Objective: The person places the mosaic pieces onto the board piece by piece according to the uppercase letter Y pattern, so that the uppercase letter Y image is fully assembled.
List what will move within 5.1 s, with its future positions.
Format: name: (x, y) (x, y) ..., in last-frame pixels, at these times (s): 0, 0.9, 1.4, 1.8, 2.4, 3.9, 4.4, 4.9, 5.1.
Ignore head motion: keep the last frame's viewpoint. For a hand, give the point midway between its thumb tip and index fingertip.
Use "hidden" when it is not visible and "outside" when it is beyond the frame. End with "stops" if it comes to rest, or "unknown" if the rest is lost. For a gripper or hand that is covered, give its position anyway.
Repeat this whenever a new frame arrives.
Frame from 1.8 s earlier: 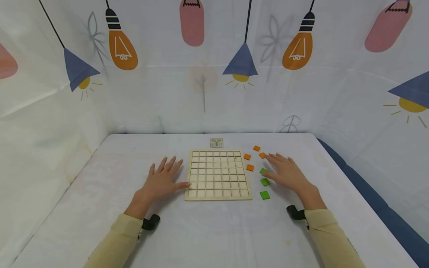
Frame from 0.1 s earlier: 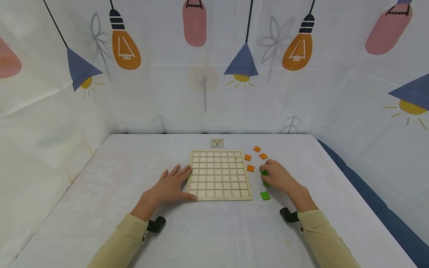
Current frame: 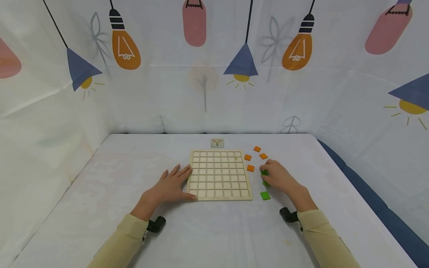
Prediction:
green square mosaic tile: (264, 173) (263, 171) (259, 170) (254, 170) (245, 172) (228, 178) (223, 181) (220, 182) (219, 183)
right hand: (262, 176) (262, 175) (258, 173) (253, 174) (244, 175) (225, 181) (221, 185) (218, 186) (217, 187)

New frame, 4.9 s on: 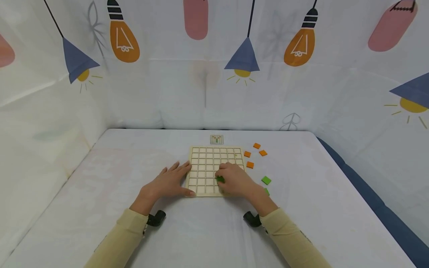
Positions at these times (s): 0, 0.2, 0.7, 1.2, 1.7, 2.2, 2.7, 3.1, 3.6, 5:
right hand: (218, 183) (217, 183) (216, 185) (217, 185) (220, 181) (228, 177) (240, 175) (248, 173) (258, 173) (269, 183)

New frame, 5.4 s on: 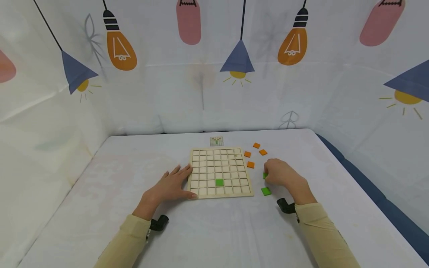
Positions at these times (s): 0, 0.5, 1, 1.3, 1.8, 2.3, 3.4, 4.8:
green square mosaic tile: (266, 176) (262, 171) (258, 168) (256, 168) (250, 169) (246, 169) (238, 171) (227, 173)
right hand: (269, 179) (265, 176) (260, 174) (256, 173) (252, 173) (248, 173) (240, 175) (229, 176)

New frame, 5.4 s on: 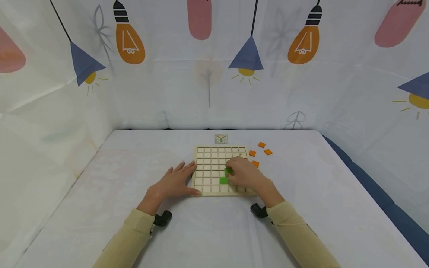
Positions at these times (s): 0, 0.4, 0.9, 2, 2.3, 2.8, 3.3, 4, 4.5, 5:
right hand: (229, 174) (227, 175) (227, 175) (225, 175) (224, 175) (227, 175) (229, 175) (237, 176) (244, 180) (254, 183)

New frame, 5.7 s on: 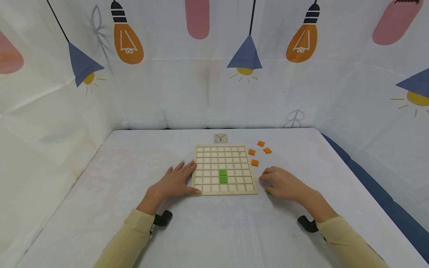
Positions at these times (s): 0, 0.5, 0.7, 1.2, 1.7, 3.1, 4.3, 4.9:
green square mosaic tile: (271, 189) (271, 189) (271, 189) (270, 190) (270, 190) (264, 180) (250, 175) (245, 173)
right hand: (264, 187) (267, 190) (269, 192) (271, 195) (271, 195) (264, 184) (251, 179) (244, 176)

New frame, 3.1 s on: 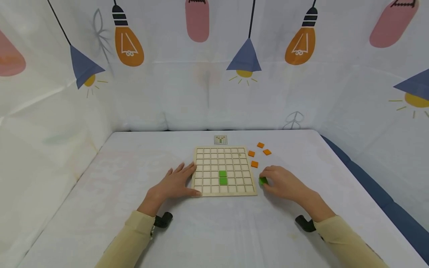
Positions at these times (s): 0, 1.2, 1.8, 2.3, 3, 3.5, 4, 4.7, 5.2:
green square mosaic tile: (263, 181) (250, 176) (244, 174) (240, 171) (234, 170) (230, 167) (226, 166) (223, 166) (222, 167)
right hand: (264, 185) (251, 180) (244, 178) (239, 174) (234, 173) (229, 171) (225, 170) stops

